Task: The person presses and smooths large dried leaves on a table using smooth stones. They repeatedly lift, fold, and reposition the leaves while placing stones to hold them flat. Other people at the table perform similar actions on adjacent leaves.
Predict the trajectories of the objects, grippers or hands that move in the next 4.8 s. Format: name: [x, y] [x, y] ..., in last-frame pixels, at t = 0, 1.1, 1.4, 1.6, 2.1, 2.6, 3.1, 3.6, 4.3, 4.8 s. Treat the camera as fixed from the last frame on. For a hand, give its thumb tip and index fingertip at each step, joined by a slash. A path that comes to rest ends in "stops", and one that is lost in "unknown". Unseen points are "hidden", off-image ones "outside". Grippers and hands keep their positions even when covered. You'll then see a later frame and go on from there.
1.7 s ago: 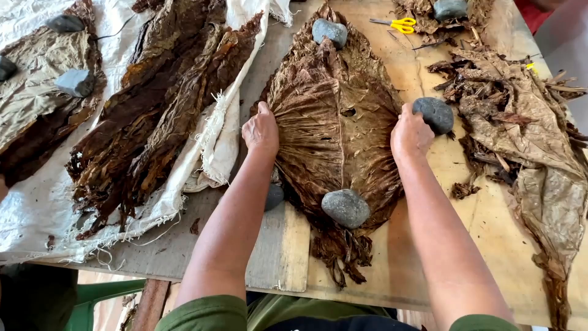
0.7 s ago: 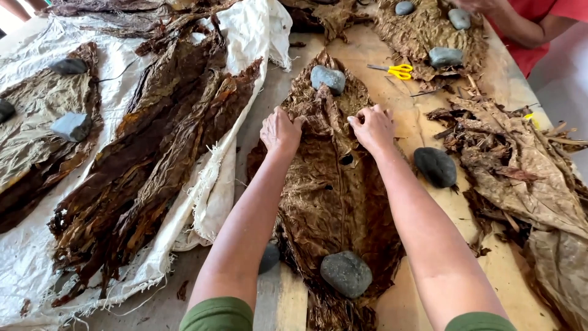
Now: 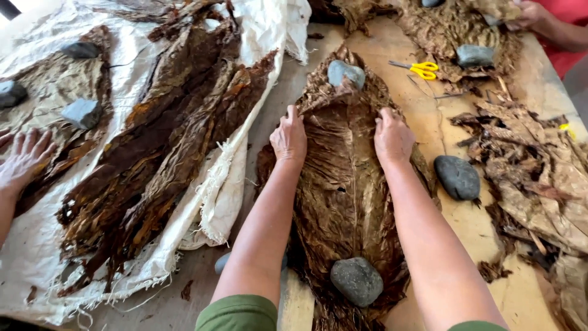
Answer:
large dried brown leaf: [349, 188] [352, 182] [352, 181] [352, 182] [356, 193] [356, 188] [356, 188] [354, 185] [350, 204] [347, 197]
dark cracked stone: [457, 177] [457, 177] [457, 177] [457, 177] [457, 177] [457, 177] [457, 171] [473, 170] [407, 187] [414, 192]
dark elongated oval stone: [226, 264] [226, 264] [226, 264] [226, 264] [226, 264] [226, 264] [226, 264] [226, 264] [226, 264] [232, 280]
left hand: [302, 118]/[295, 115] [293, 149]/[289, 149] [280, 159]/[279, 158] [276, 169]/[274, 166] [314, 182]/[308, 170] [398, 242]/[395, 199] [397, 243]/[395, 199] [396, 243]/[394, 199] [351, 187]/[348, 172] [291, 190]/[281, 199]
right hand: [376, 120]/[381, 121] [408, 162]/[412, 163] [421, 163]/[422, 165] [427, 173]/[432, 172] [431, 214]/[439, 234] [440, 237]/[442, 252] [444, 185]/[476, 162] [465, 183]/[490, 160] [396, 199]/[405, 174] [248, 290]/[240, 257]

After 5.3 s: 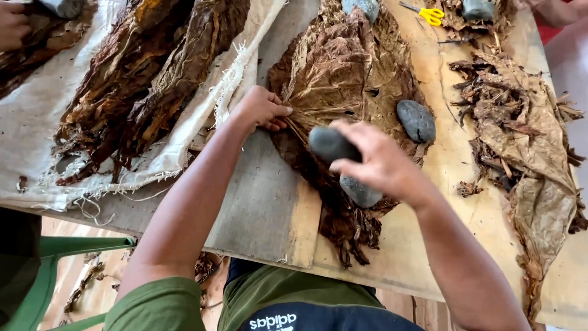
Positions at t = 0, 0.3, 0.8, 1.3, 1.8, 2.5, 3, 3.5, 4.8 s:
large dried brown leaf: [354, 110] [355, 109] [356, 107] [351, 100] [346, 83] [354, 88] [354, 115] [367, 93] [356, 108]
dark elongated oval stone: [334, 146] [328, 111] [303, 123] [318, 130] stops
light blue-gray stone: [360, 8] [360, 8] [360, 8] [360, 8] [360, 4] outside [434, 63] [441, 56] [441, 56]
left hand: [291, 111]/[285, 109] [284, 105]/[285, 103] [277, 113]/[279, 103] [307, 88]/[300, 83] [298, 87]/[290, 79] [301, 85]/[290, 76] [346, 37]/[331, 33] [368, 3]/outside [308, 35]/[300, 35]
right hand: [328, 168]/[328, 126] [324, 135]/[325, 95] [305, 140]/[303, 107] [359, 31]/[362, 23] [365, 6]/[377, 8] outside [436, 63]/[458, 45] outside [376, 41]/[380, 48]

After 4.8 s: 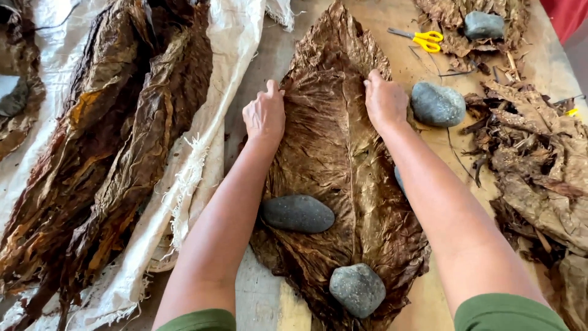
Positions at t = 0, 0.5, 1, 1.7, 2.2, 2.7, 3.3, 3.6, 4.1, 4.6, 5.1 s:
light blue-gray stone: [437, 104] [437, 104] [437, 104] [437, 104] [437, 104] [437, 104] [434, 102] [438, 85] [344, 63] [352, 69] [352, 69]
left hand: [282, 93]/[272, 94] [293, 87]/[275, 89] [292, 81]/[277, 84] [292, 91]/[277, 92] [295, 88]/[274, 97] [278, 115]/[263, 116] [373, 120]/[359, 83] [368, 127]/[354, 90] [366, 128]/[351, 93] [309, 139]/[311, 114] [316, 273]/[344, 263]
right hand: [363, 85]/[369, 91] [334, 52]/[339, 56] [352, 26]/[360, 28] [373, 75]/[375, 80] [385, 89]/[387, 98] [411, 140]/[415, 135] [423, 118]/[443, 89] [422, 89]/[444, 71] [341, 68]/[349, 48] [378, 210]/[376, 175] [344, 250]/[346, 204]

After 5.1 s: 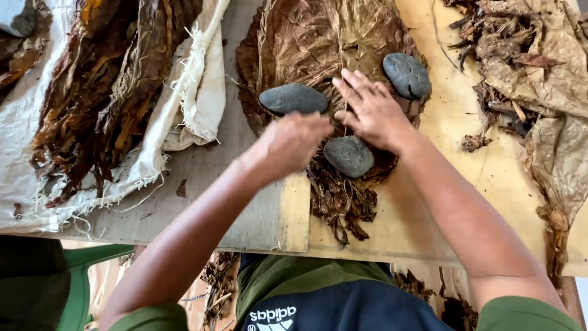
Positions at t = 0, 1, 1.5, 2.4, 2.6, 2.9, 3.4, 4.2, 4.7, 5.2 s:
left hand: [309, 134]/[333, 127] [289, 49]/[301, 29] [244, 54]/[257, 46] [247, 51]/[260, 44] [250, 55]/[263, 48] [270, 41]/[278, 30] [333, 49]/[307, 16] [357, 87]/[336, 39] [351, 99]/[332, 52] [354, 98]/[333, 51]
right hand: [333, 116]/[334, 82] [310, 41]/[308, 6] [287, 6]/outside outside outside [306, 33]/[323, 14] [338, 9]/[365, 3] [393, 42]/[409, 19] [355, 12]/[383, 8] [410, 49]/[411, 48]

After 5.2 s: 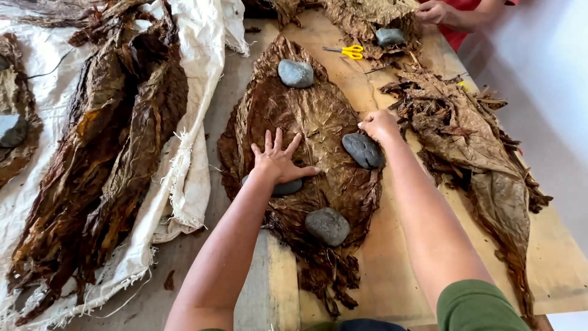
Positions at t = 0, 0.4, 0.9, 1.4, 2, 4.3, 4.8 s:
left hand: [321, 174]/[299, 136] [321, 168]/[299, 133] [322, 185]/[312, 150] [319, 275]/[309, 213] [277, 204]/[278, 175] outside unknown
right hand: [361, 126]/[362, 125] [367, 121]/[371, 119] [335, 172]/[330, 143] [329, 205]/[323, 175] [320, 250]/[316, 212] [525, 114]/[487, 98] [518, 98]/[494, 78]

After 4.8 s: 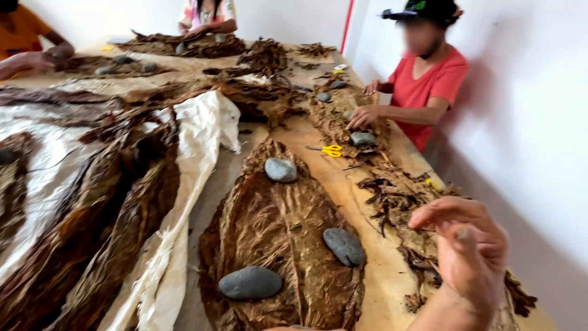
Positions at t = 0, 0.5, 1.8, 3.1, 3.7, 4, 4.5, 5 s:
right hand: [456, 230]/[434, 210] [460, 234]/[441, 215] [454, 239]/[439, 212] [434, 222]/[425, 201] [344, 214]/[341, 201] [334, 258]/[335, 237] [313, 215]/[314, 203] [292, 212]/[305, 198]

